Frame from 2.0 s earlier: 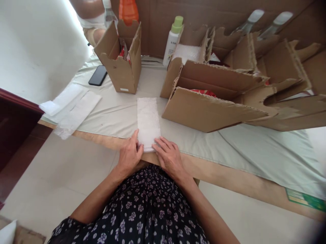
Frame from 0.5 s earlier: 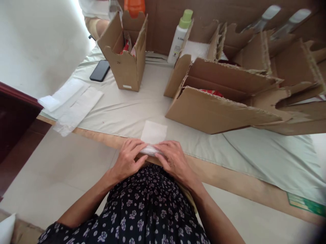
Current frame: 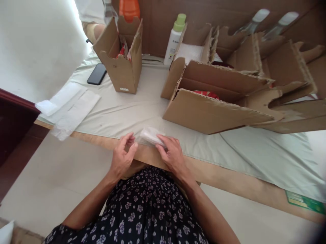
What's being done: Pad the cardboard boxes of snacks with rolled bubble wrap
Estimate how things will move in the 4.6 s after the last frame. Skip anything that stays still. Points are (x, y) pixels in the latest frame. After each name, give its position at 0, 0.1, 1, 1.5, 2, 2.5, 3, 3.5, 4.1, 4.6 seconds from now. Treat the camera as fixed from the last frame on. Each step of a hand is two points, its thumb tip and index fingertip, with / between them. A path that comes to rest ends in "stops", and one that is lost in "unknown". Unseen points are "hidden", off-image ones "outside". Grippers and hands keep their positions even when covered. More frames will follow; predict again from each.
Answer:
white bubble wrap sheet: (152, 138) (150, 144) (200, 120) (236, 103) (239, 103) (243, 106) stops
cardboard box with red snack bags: (216, 99) (216, 99) (216, 99) (217, 103) (221, 100) (212, 106) (221, 110) (156, 118) (167, 104) (152, 92)
left hand: (139, 143)/(137, 134) (144, 151)/(144, 142) (190, 107)/(206, 96) (190, 106)/(201, 106) (190, 108)/(206, 97) (186, 116)/(181, 99) (174, 130)/(171, 115) (131, 125)/(127, 117) (144, 109)/(141, 97) unknown

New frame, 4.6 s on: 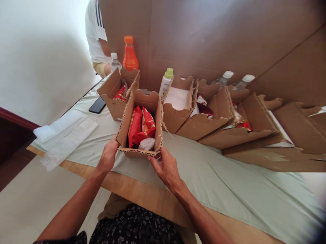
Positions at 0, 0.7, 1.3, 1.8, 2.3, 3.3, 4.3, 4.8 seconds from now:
white bubble wrap sheet: (70, 143) (70, 143) (70, 143) (70, 143) (70, 143) (80, 137) (159, 174) (154, 175)
cardboard box with red snack bags: (142, 126) (148, 101) stops
labeled cardboard box with mixed snack packs: (118, 94) (118, 94) (120, 97) (126, 160) (152, 154) (188, 140) stops
right hand: (150, 156)/(152, 147) (156, 147)/(152, 141) (155, 145)/(151, 143) (160, 156)/(157, 151) unknown

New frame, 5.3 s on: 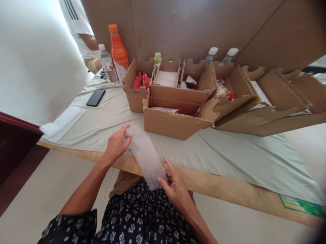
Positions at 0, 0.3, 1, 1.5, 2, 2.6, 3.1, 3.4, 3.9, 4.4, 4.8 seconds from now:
white bubble wrap sheet: (146, 157) (141, 156) (135, 149) (137, 151) (138, 152) (137, 151) (148, 167) (160, 151) (174, 132) (187, 114) (187, 114)
left hand: (129, 137)/(129, 127) (128, 161)/(138, 152) (129, 162)/(127, 149) (130, 169)/(132, 161) (130, 167)/(131, 158) (124, 159)/(124, 151) (143, 170)/(148, 166) (143, 160)/(146, 152) (142, 157)/(147, 155) (142, 139)/(139, 126) (158, 129)/(151, 112)
right hand: (163, 175)/(164, 157) (155, 175)/(149, 167) (147, 170)/(140, 163) (142, 165)/(137, 164) (142, 164)/(137, 162) (143, 157)/(139, 155) (148, 176)/(149, 154) unknown

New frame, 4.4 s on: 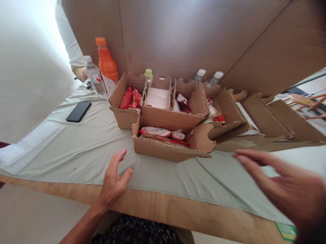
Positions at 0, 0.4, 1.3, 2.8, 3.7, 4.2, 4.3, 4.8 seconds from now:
labeled cardboard box with mixed snack packs: (172, 137) (171, 142) (91, 124) (95, 101) stops
black smartphone: (79, 112) (79, 112) (79, 112) (79, 108) (123, 159) (135, 173) (138, 173) (135, 176)
left hand: (129, 167)/(126, 151) (147, 159)/(139, 136) (73, 128)/(71, 118) (86, 115)/(74, 107) (123, 174)/(113, 158) (123, 163)/(135, 162) (125, 164)/(137, 162) (122, 165)/(134, 166)
right hand: (224, 160)/(223, 153) (187, 157)/(187, 153) (101, 187)/(97, 164) (132, 161)/(128, 154) (119, 171)/(117, 163) (144, 182)/(145, 165) (147, 184)/(146, 167) (160, 183)/(157, 166)

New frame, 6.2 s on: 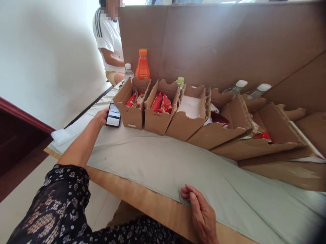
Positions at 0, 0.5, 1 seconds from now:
left hand: (112, 102)/(116, 105) (114, 102)/(111, 101) (174, 194)/(178, 187)
right hand: (190, 192)/(184, 187) (189, 193)/(184, 187) (189, 203)/(182, 196)

